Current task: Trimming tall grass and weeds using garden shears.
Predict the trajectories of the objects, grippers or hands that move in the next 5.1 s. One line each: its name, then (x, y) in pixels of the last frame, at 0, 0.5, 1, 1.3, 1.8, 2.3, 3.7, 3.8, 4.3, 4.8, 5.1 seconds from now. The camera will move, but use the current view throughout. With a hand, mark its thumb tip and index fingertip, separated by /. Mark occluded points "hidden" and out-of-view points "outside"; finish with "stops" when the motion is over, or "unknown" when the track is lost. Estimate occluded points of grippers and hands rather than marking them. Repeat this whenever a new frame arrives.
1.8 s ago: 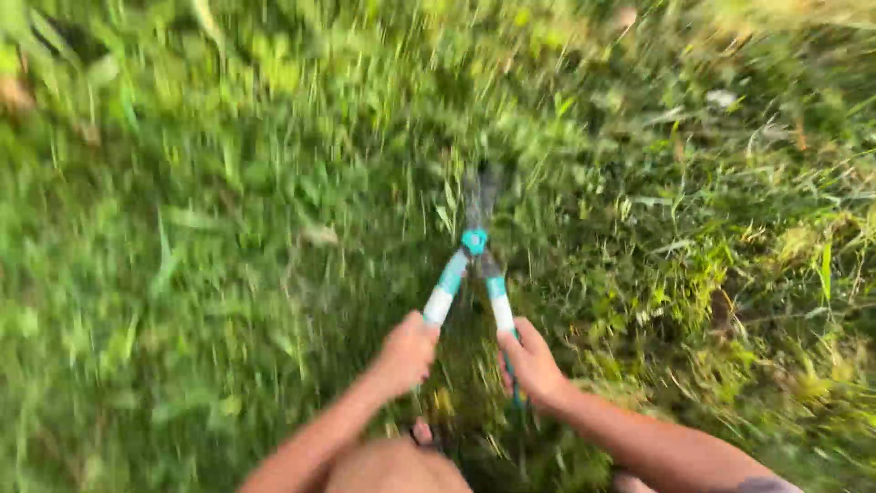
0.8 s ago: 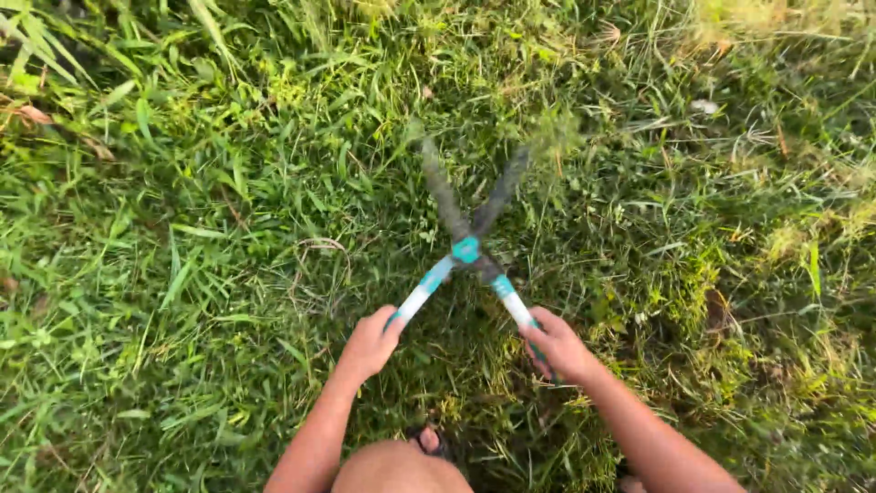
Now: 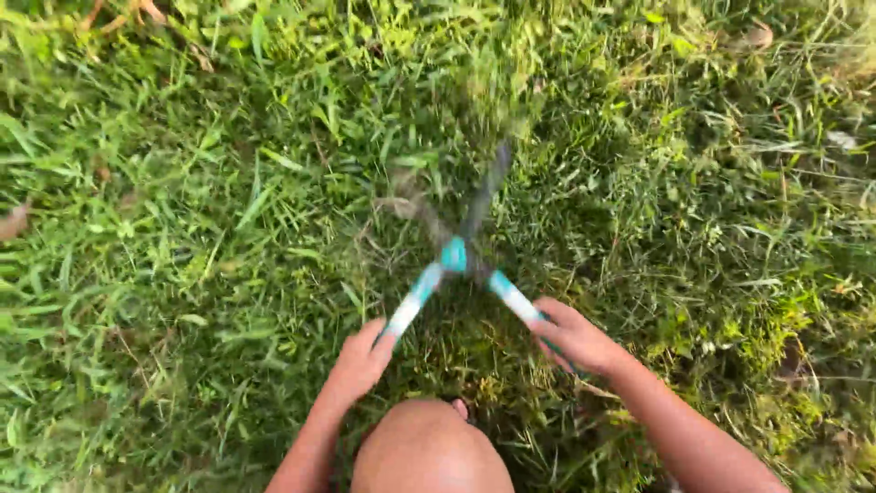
teal and white garden shears: (454, 256) (422, 288) (462, 209) (478, 126) (541, 194) (578, 146) (727, 361) (738, 331) (775, 261) outside (866, 351)
left hand: (391, 338)/(388, 346) (363, 368)/(365, 365) (409, 291)/(410, 292) (410, 215)/(405, 217) (445, 230)/(442, 233) (491, 195)/(490, 185) (655, 390)/(635, 391) (659, 351)/(641, 337) (713, 333)/(693, 336) (792, 363)/(766, 355) (749, 324)/(734, 316)
right hand: (535, 323)/(532, 327) (508, 320)/(504, 322) (515, 287)/(513, 284) (535, 237)/(533, 232) (582, 286)/(577, 289) (608, 233)/(610, 239) (748, 472)/(739, 473) (755, 442)/(745, 441) (763, 357)/(757, 359) (822, 393)/(812, 389) (864, 466)/(850, 465)

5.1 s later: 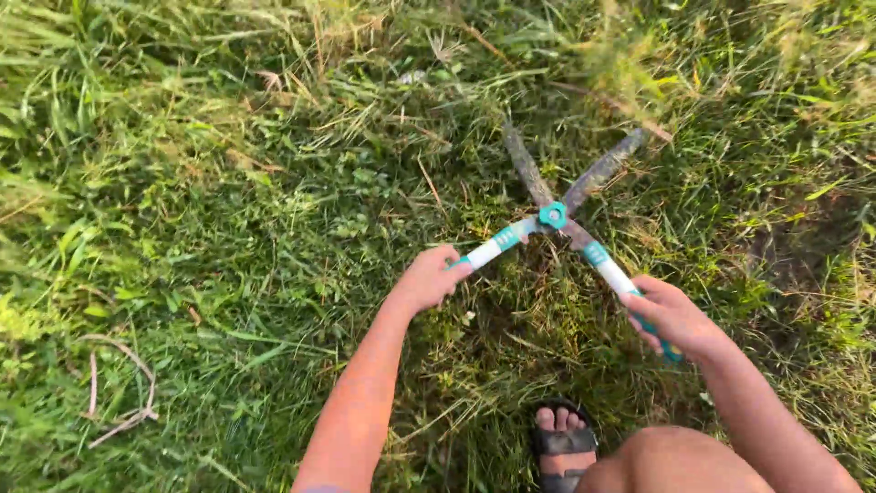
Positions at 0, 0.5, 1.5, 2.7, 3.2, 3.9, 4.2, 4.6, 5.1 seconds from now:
teal and white garden shears: (553, 215) (464, 252) (409, 170) (332, 84) (430, 163) (251, 207) (246, 210) (210, 198) (240, 173)
left hand: (465, 273)/(458, 272) (413, 331)/(410, 341) (392, 258)/(396, 259) (332, 220)/(337, 225) (331, 239)/(339, 246) (291, 295)/(302, 298) (284, 334)/(289, 333) (225, 296)/(225, 294) (256, 267)/(261, 266)
right hand: (628, 297)/(625, 301) (545, 309)/(541, 309) (460, 249)/(462, 245) (421, 193)/(419, 190) (541, 220)/(537, 219) (324, 241)/(326, 242) (357, 255)/(356, 258) (303, 213)/(300, 212) (322, 219)/(327, 217)

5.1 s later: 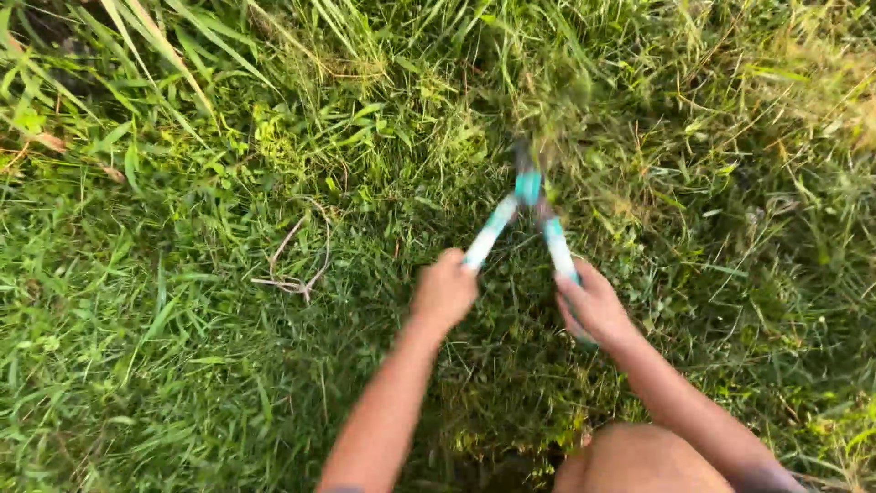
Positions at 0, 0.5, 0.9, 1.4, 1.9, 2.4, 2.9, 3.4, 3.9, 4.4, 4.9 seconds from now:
teal and white garden shears: (528, 188) (480, 139) (568, 177) (527, 127) (513, 23) (526, 33) (517, 57) outside (392, 119) (338, 78) (403, 24)
left hand: (476, 276)/(473, 273) (459, 240)/(455, 237) (469, 243)/(462, 244) (437, 193)/(435, 196) (459, 152)/(461, 154) (495, 127)/(485, 140) (419, 128)/(419, 123) (467, 106)/(467, 112) (408, 227)/(409, 232) (343, 187)/(346, 195) (427, 146)/(430, 159)
right hand: (558, 285)/(555, 278) (512, 228)/(507, 221) (637, 275)/(625, 268) (618, 188)/(611, 191) (541, 160)/(537, 156) (553, 133)/(550, 132) (605, 130)/(597, 136) (557, 111)/(549, 110) (471, 192)/(460, 177) (395, 170)/(391, 164) (468, 127)/(466, 121)

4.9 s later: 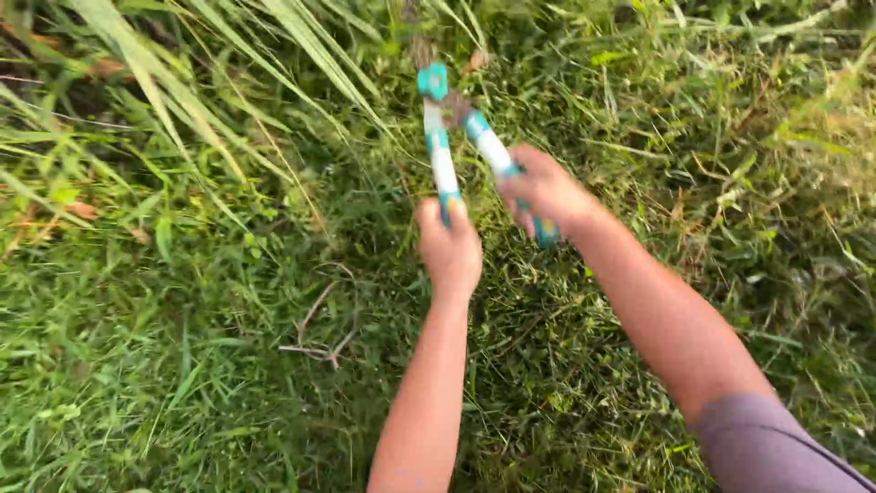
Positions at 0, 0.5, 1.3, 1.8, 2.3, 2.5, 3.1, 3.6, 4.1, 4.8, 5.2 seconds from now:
teal and white garden shears: (434, 84) (453, 149) hidden hidden hidden hidden hidden hidden hidden hidden hidden
left hand: (459, 202)/(462, 214) (452, 266)/(437, 260) unknown
right hand: (501, 181)/(497, 173) (509, 244)/(506, 229) unknown

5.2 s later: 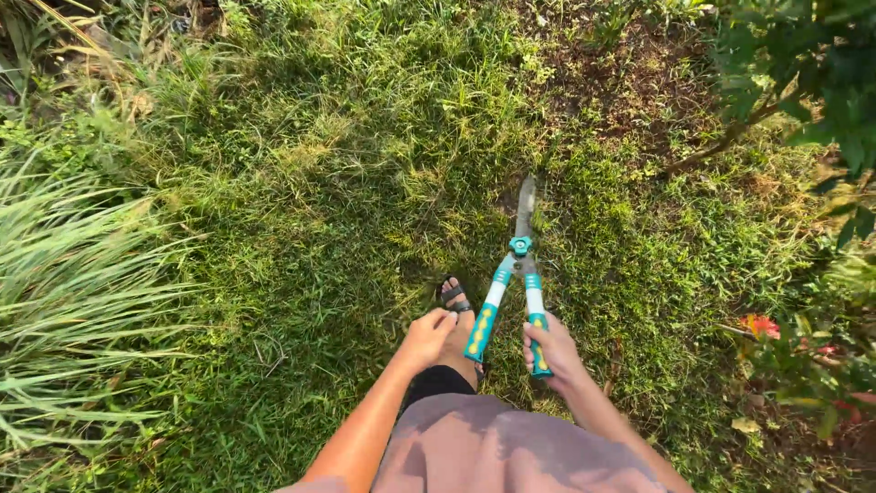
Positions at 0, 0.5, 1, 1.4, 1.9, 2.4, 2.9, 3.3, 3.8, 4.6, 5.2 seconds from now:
teal and white garden shears: (520, 246) (514, 187) (491, 202) (499, 191) (496, 174) (478, 159) (447, 185) (442, 211) (429, 197) (367, 150) (469, 160)
left hand: (456, 318)/(456, 323) (503, 237)/(502, 244) (467, 237)/(465, 245) (485, 231)/(487, 235) (486, 213)/(484, 219) (479, 201)/(481, 206) (467, 215)/(471, 218) (419, 245)/(419, 253) (414, 235)/(414, 241) (390, 191)/(393, 194) (437, 191)/(438, 195)
right hand: (527, 322)/(523, 313) (529, 254)/(528, 244) (522, 226)/(522, 227) (525, 219)/(525, 221) (519, 205)/(518, 207) (498, 195)/(495, 196) (478, 202)/(476, 204) (483, 211)/(483, 215) (467, 203)/(468, 205) (405, 176)/(405, 176) (522, 167)/(518, 166)

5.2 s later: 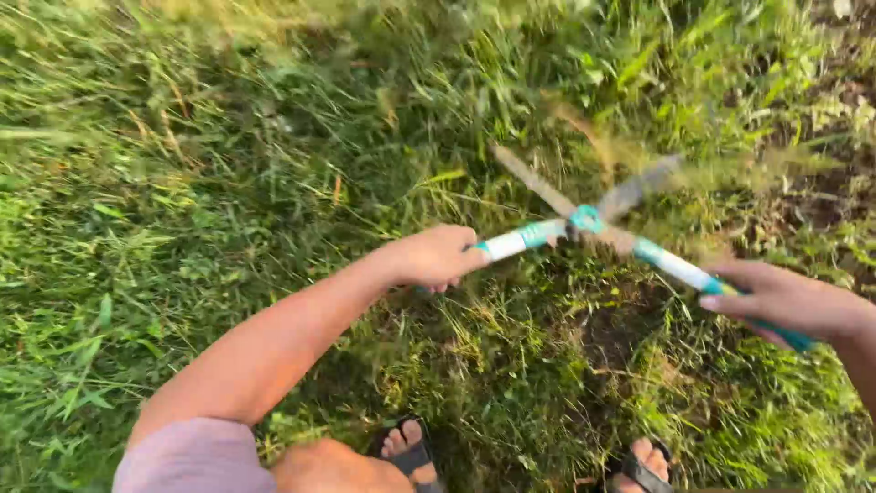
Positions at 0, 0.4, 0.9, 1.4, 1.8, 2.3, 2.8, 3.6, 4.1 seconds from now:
teal and white garden shears: (586, 220) (596, 267) (669, 203) (594, 151) (601, 249) (619, 227) (657, 243) (579, 325) (661, 297)
left hand: (475, 259)/(470, 264) (578, 367)/(577, 372) (617, 283)/(621, 292) (523, 270)/(512, 274) (507, 283)/(498, 280) (535, 264)/(524, 265) (577, 278)/(561, 273) (510, 377)/(496, 382) (595, 337)/(584, 334)
right hand: (709, 304)/(687, 290) (651, 364)/(645, 355) (690, 282)/(679, 283) (607, 278)/(606, 277) (662, 327)/(651, 323) (673, 305)/(662, 298) (690, 317)/(677, 311) (645, 403)/(627, 385) (683, 390)/(674, 375)

